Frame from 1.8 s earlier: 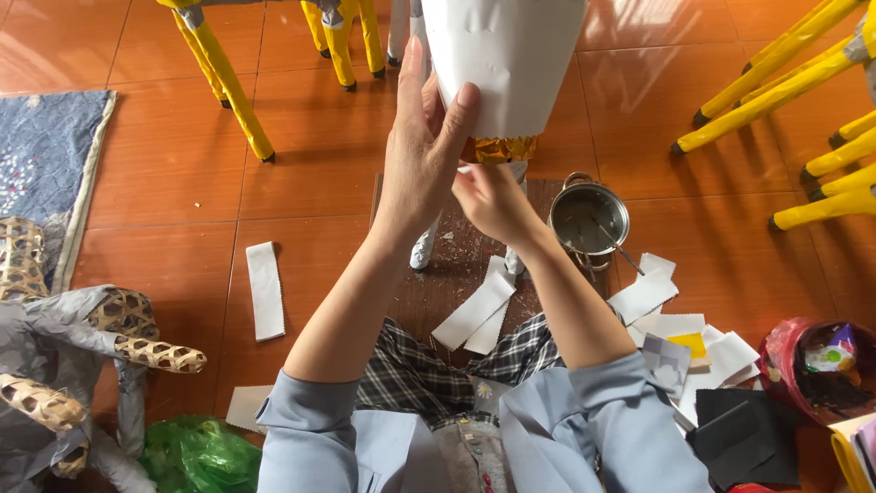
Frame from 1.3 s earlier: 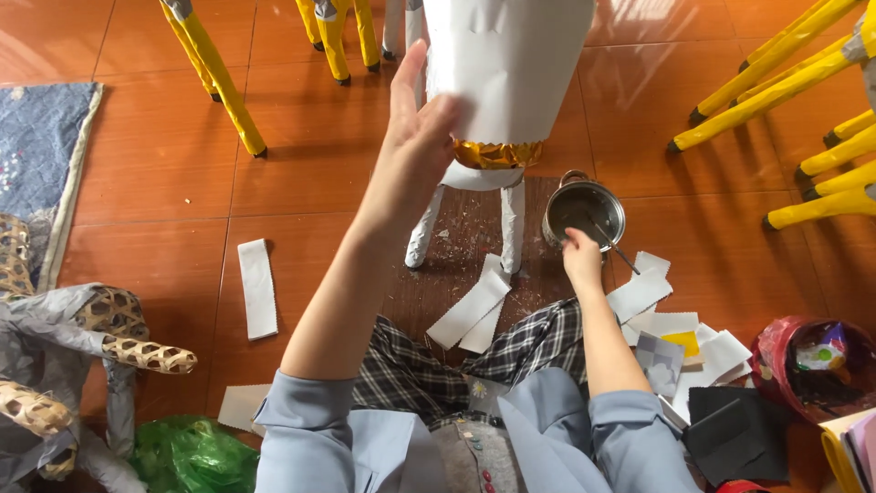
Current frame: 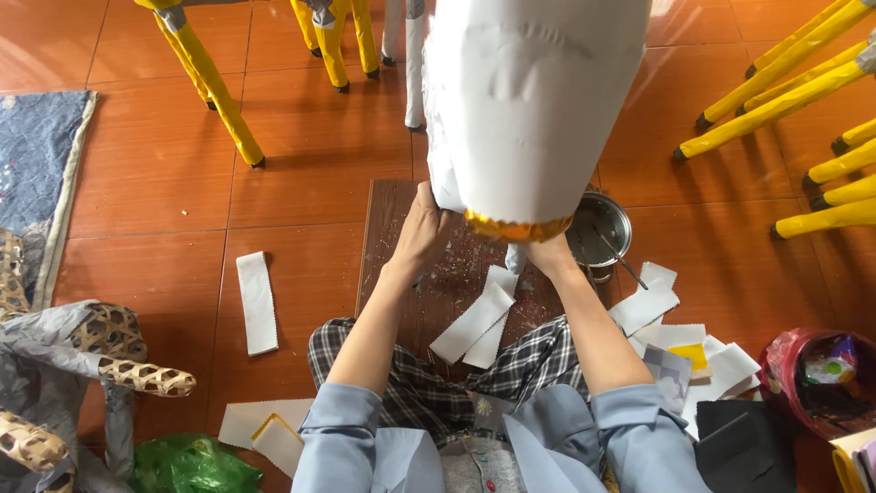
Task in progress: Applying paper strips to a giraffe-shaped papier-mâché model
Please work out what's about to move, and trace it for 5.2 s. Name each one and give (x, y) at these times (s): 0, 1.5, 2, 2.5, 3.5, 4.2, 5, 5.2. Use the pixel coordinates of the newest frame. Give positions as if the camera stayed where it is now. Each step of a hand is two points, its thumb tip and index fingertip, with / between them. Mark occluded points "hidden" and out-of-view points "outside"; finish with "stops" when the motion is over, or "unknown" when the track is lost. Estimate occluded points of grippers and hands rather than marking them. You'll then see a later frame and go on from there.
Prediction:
white papier-mâché giraffe model: (513, 130) (347, 186) (292, 172) (329, 171) (328, 172) (315, 177) (271, 130) (242, 202)
left hand: (445, 212)/(441, 196) (337, 291)/(325, 270) (326, 289)/(308, 267) (333, 285)/(316, 268) (327, 291)/(309, 277) (322, 295)/(310, 277) (293, 304)/(273, 286) (275, 318)/(265, 312)
right hand: (500, 226)/(507, 213) (343, 308)/(340, 265) (464, 262)/(469, 245) (448, 221)/(452, 205) (430, 256)/(459, 236) (421, 250)/(440, 245) (407, 285)/(419, 263) (421, 326)/(431, 313)

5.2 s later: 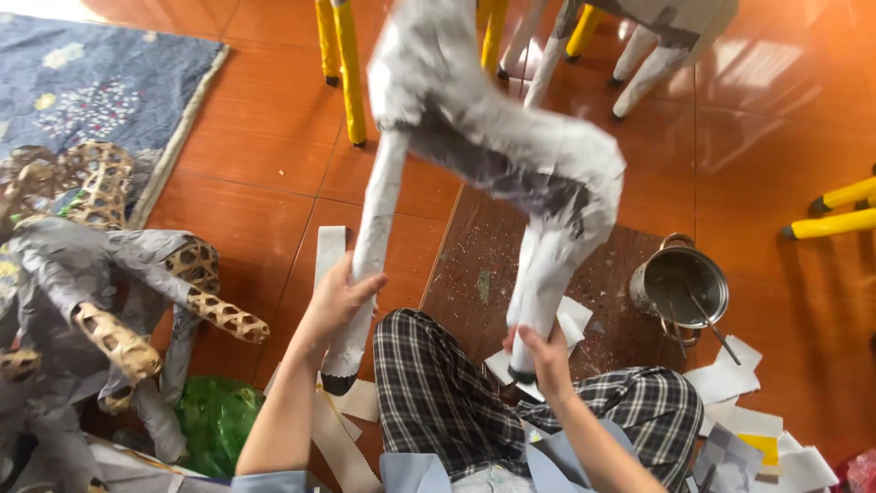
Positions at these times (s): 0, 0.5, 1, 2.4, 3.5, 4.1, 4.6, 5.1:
white papier-mâché giraffe model: (486, 144) (459, 210) stops
pink-covered printed booklet: hidden hidden hidden outside outside outside (651, 477) (598, 438)
white printed title page: hidden hidden hidden hidden outside outside (639, 482) (596, 442)
left hand: (388, 276)/(375, 269) (385, 258)/(372, 263) (257, 371)/(264, 369) (632, 484)/(654, 484) (609, 472)/(644, 466) outside (637, 448)/(653, 446) (546, 372)/(547, 369)
right hand: (516, 322)/(523, 313) (502, 316)/(499, 326) (501, 312)/(502, 308) (713, 449)/(709, 441) outside outside outside/(703, 485) outside

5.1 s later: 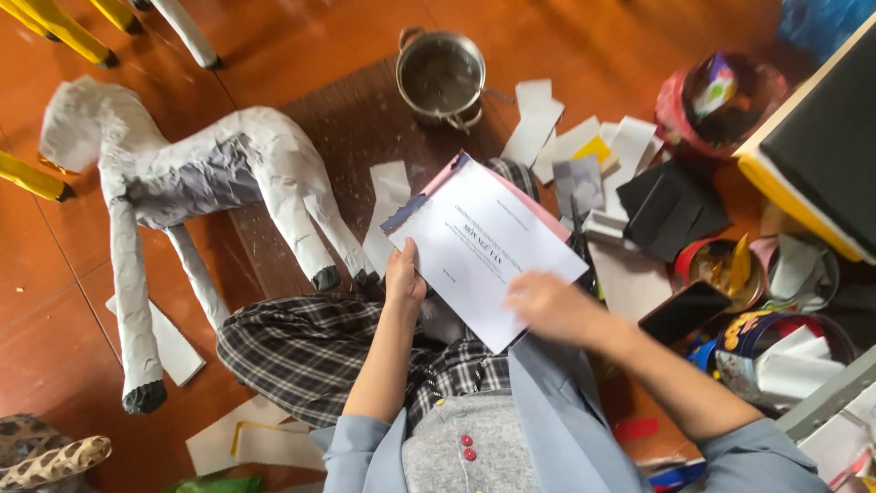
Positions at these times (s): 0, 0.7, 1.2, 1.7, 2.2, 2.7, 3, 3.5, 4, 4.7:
pink-covered printed booklet: (482, 249) (480, 243) (468, 254) (474, 258) (295, 396) (294, 483) outside (220, 467) stops
white printed title page: (486, 253) (484, 244) (477, 225) (546, 154) (515, 162) (406, 252) (440, 244) (475, 236) (489, 234) (485, 236)
left hand: (408, 237)/(410, 234) (398, 241)/(402, 235) (371, 230)/(360, 223) (394, 221)/(386, 218) (259, 473)/(232, 454) outside outside outside (199, 417)/(198, 412) (423, 254)/(430, 249)
right hand: (520, 307)/(513, 297) (493, 327)/(508, 330) (528, 267)/(531, 268) (656, 109)/(647, 113) (597, 125)/(594, 127) (446, 304)/(444, 314) (516, 272)/(500, 280) (543, 269)/(531, 273) (560, 238)/(538, 226) (514, 262)/(504, 226)

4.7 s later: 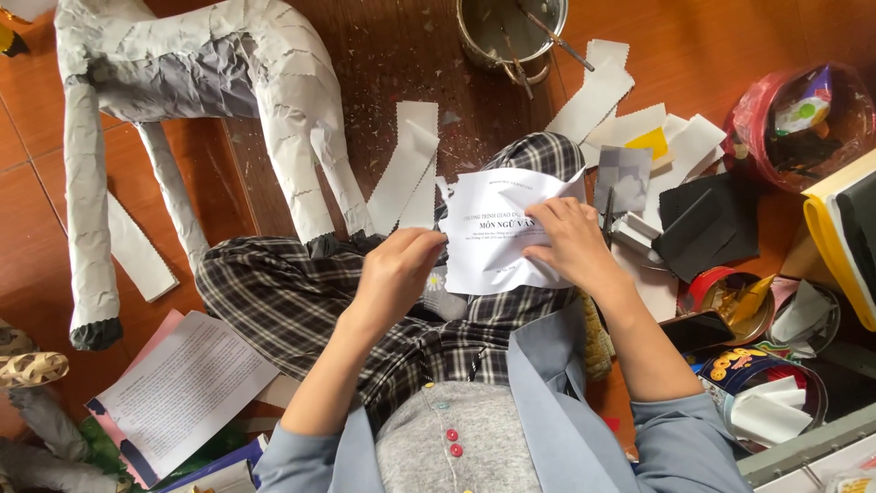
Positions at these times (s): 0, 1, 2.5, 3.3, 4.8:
white printed title page: (506, 230) (473, 269) (466, 283) (400, 277) (261, 266)
left hand: (437, 244)/(446, 241) (452, 235)/(464, 230) (366, 253)/(378, 242) (407, 293)/(408, 278) (267, 298)/(258, 272)
right hand: (527, 257)/(527, 216) (531, 193)/(526, 197) (482, 226)/(480, 232) (414, 266)/(405, 252) (299, 203)/(280, 148)

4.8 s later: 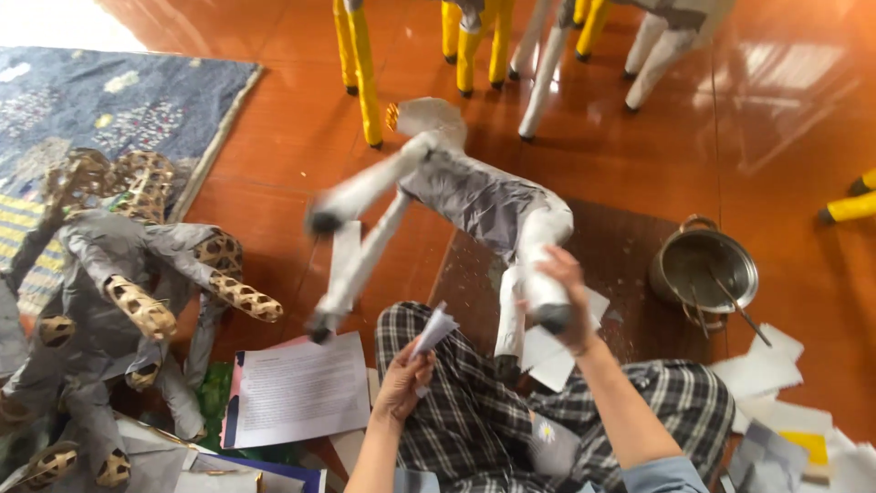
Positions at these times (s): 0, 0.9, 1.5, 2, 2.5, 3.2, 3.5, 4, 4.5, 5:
white papier-mâché giraffe model: (472, 199) (493, 237) (488, 236) (485, 239) (482, 235) (480, 229) (480, 229) (482, 227) (481, 239) (428, 228)
white printed title page: (433, 333) (533, 320) hidden hidden hidden hidden hidden hidden hidden hidden
left hand: (423, 357)/(425, 336) (514, 321)/(515, 326) (528, 303)/(531, 304) (528, 313)/(533, 310) (539, 330)/(539, 269) (533, 337)/(542, 271) (539, 300)/(546, 268) (528, 288)/(547, 257) (499, 317)/(491, 287) (493, 426)/(499, 424)
right hand: (521, 306)/(537, 270) (620, 356)/(626, 323) (599, 361)/(611, 325) (598, 358)/(611, 324) (600, 357)/(612, 323) (599, 356)/(612, 322) (596, 356)/(609, 322) (594, 354)/(607, 321) (547, 355)/(576, 313) (431, 346)/(421, 319)

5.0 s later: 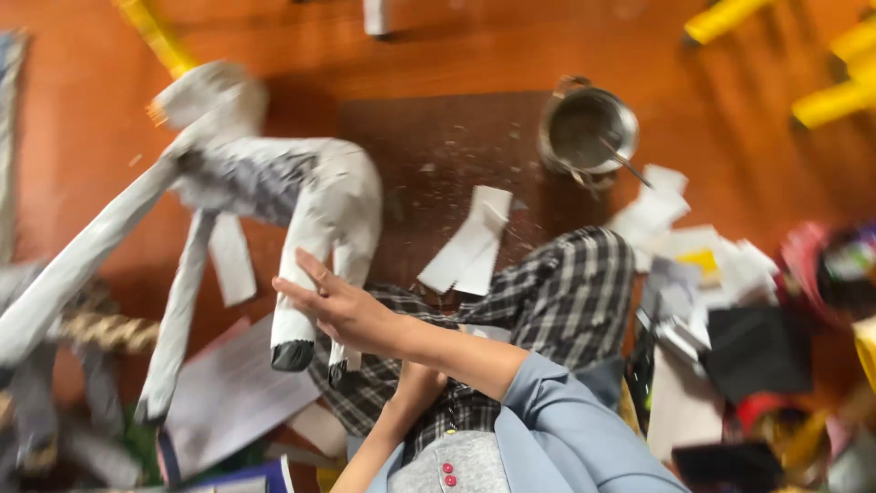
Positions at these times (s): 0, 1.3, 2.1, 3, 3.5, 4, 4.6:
white papier-mâché giraffe model: (267, 181) (272, 147) stops
white paper strip: (646, 218) (646, 218) (645, 228) (505, 295) (497, 279) (495, 279) (502, 267)
left hand: (426, 350)/(432, 346) (401, 243)/(400, 236) (414, 250)/(419, 249) (485, 269)/(495, 260) (473, 299)/(475, 278) (480, 312)/(471, 287) (476, 318)/(471, 281)
right hand: (321, 307)/(287, 287) (633, 252)/(632, 260) (625, 251)/(620, 249) (505, 328)/(507, 328) (501, 291)/(504, 305) (496, 292)/(501, 302) (501, 295)/(488, 293)

